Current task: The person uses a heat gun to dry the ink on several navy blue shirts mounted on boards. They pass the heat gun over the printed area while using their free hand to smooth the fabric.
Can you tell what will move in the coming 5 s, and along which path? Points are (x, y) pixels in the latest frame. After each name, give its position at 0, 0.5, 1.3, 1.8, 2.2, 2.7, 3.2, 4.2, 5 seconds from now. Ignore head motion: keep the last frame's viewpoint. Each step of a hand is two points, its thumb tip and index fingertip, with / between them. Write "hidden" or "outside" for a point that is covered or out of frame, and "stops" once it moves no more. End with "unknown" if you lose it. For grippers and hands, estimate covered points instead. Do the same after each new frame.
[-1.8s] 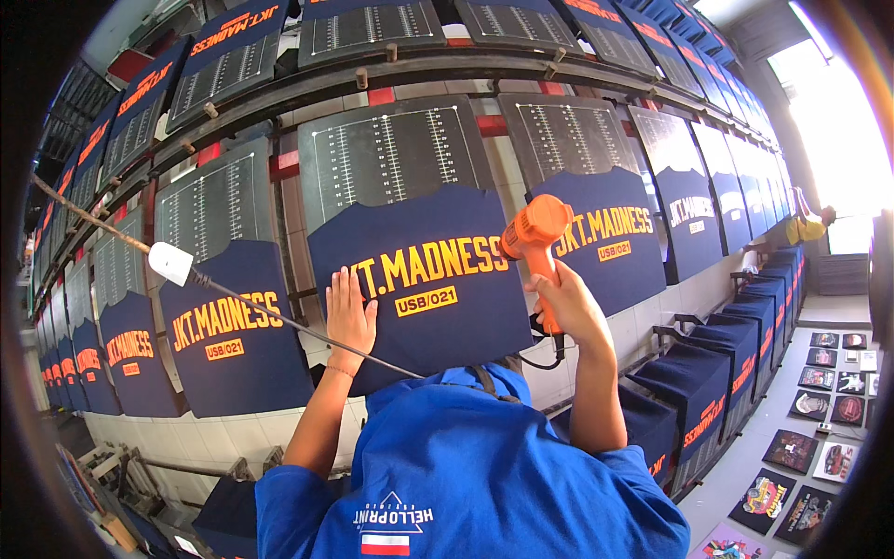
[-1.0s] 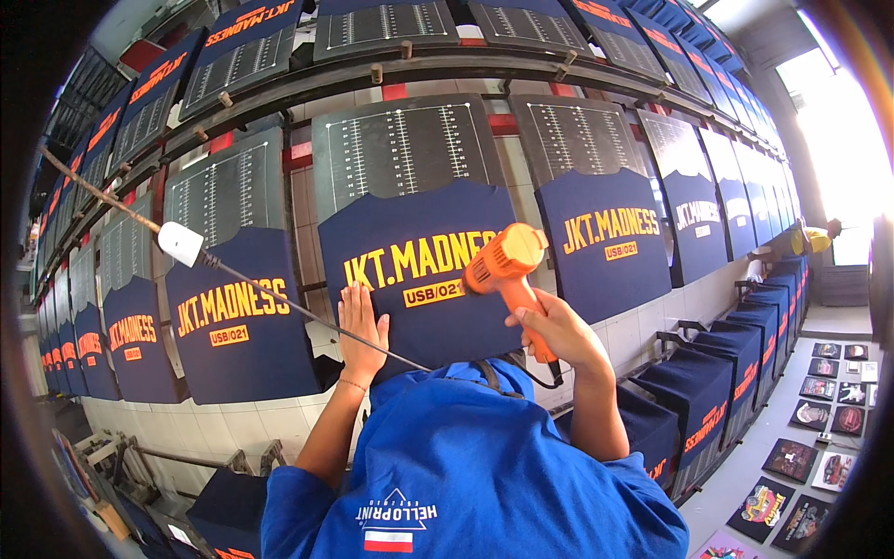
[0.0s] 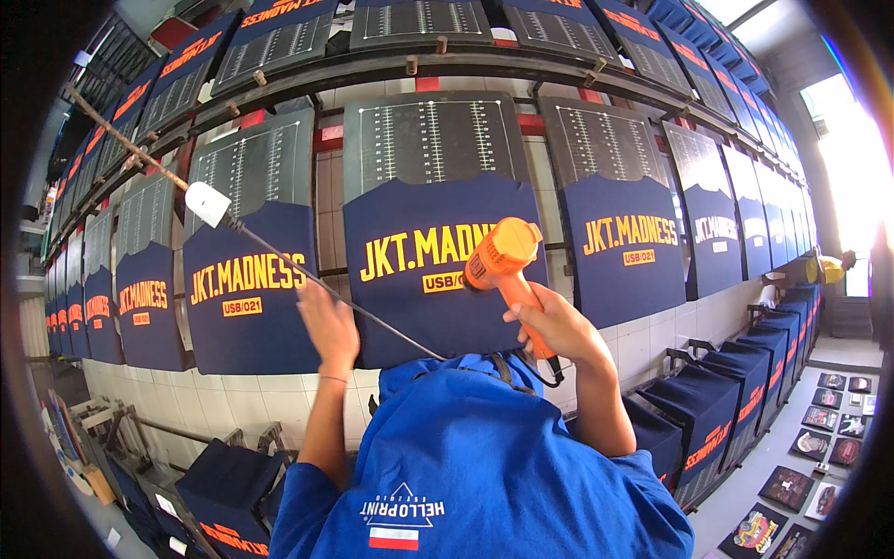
orange heat gun: (507, 266) (490, 269) (460, 270) (447, 271) (431, 271) (520, 270) (682, 237) (714, 217) (715, 224)
power cord with white plug: (304, 273) (304, 273) (304, 273) (304, 273) (304, 273) (349, 293) (602, 290) (436, 304) (444, 292)
left hand: (338, 303)/(312, 282) (242, 307)/(222, 314) (239, 297)/(220, 303) (241, 298)/(222, 302) (260, 304)/(240, 307) (400, 322)/(414, 335) (608, 331)/(606, 333) (458, 335)/(465, 340) (476, 326)/(471, 337)
right hand: (512, 309)/(512, 306) (499, 314)/(498, 310) (474, 313)/(477, 308) (462, 315)/(467, 310) (447, 317)/(452, 300) (526, 321)/(523, 306) (680, 280)/(670, 272) (716, 244)/(711, 249) (718, 254)/(714, 259)

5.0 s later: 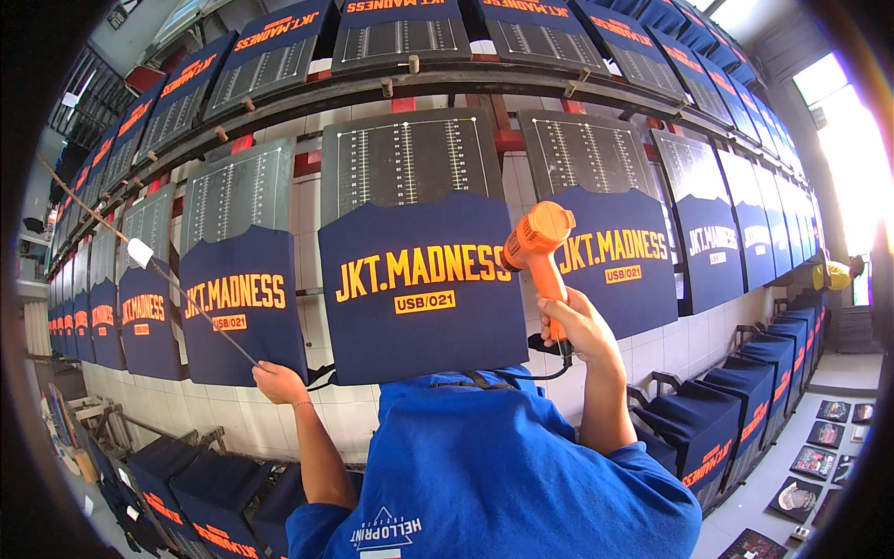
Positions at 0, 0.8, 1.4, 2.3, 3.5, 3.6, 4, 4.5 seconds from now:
orange heat gun: (539, 249) (517, 260) (512, 235) (487, 239) (477, 226) (477, 231) (471, 265) (453, 226)
power cord with white plug: (219, 331) (219, 329) (217, 325) (209, 325) (194, 319) (197, 323) (193, 336) (186, 320)
left hand: (259, 361)/(266, 370) (261, 362)/(267, 369) (265, 368)/(271, 365) (265, 287)/(246, 282) (230, 323)/(216, 331) (233, 328)/(218, 337) (240, 342)/(223, 350) (258, 303)/(235, 305)
right hand: (541, 300)/(541, 306) (524, 315)/(524, 319) (504, 282)/(505, 288) (483, 291)/(485, 294) (474, 275)/(475, 279) (476, 284)/(478, 289) (475, 322)/(480, 327) (454, 279)/(462, 288)

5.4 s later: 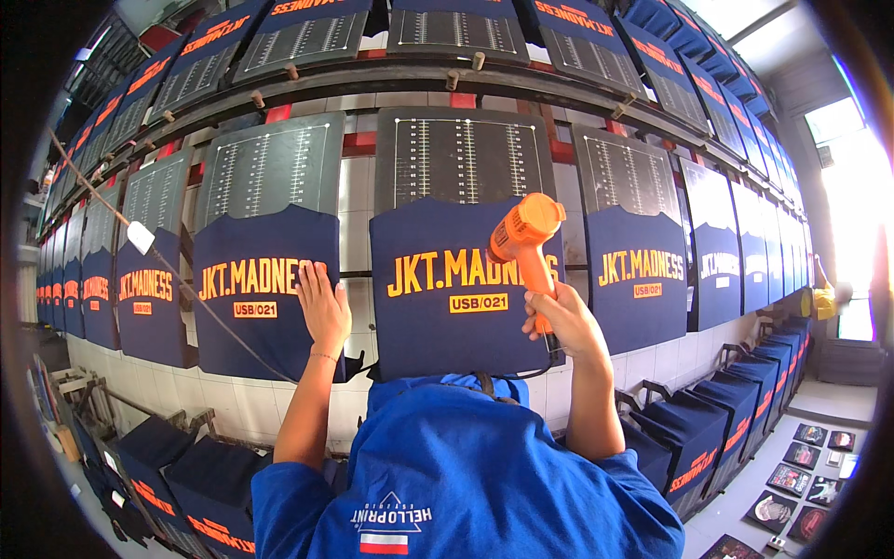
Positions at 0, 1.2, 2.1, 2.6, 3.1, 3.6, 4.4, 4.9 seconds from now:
orange heat gun: (528, 240) (508, 243) (485, 234) (472, 236) (467, 274) (445, 257) (427, 245) (419, 269)
power cord with white plug: (212, 313) (212, 313) (213, 309) (234, 310) stops
left hand: (333, 284)/(311, 262) (255, 308)/(235, 314) (244, 320)/(239, 321) (260, 327)/(261, 336) stops
right hand: (526, 295)/(527, 303) (511, 301)/(514, 307) (493, 290)/(497, 295) (484, 290)/(490, 295) (489, 328)/(493, 327) (467, 311)/(472, 309) (448, 296)/(456, 298) (446, 321)/(451, 319)

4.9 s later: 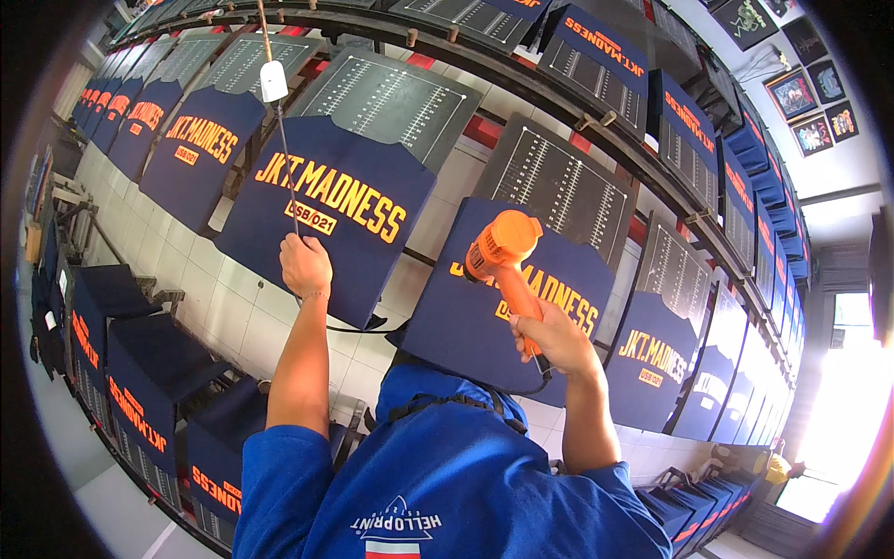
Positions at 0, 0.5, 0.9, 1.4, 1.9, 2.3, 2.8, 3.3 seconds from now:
orange heat gun: (507, 260) (502, 264) (484, 259) (512, 229) (481, 258) (544, 286) (543, 305) (545, 310)
right hand: (511, 317)/(510, 318) (505, 325)/(504, 323) (492, 320)/(492, 316) (506, 286)/(510, 289) (490, 318)/(494, 319) (539, 342)/(539, 343) (540, 361)/(540, 362) (543, 365)/(542, 365)

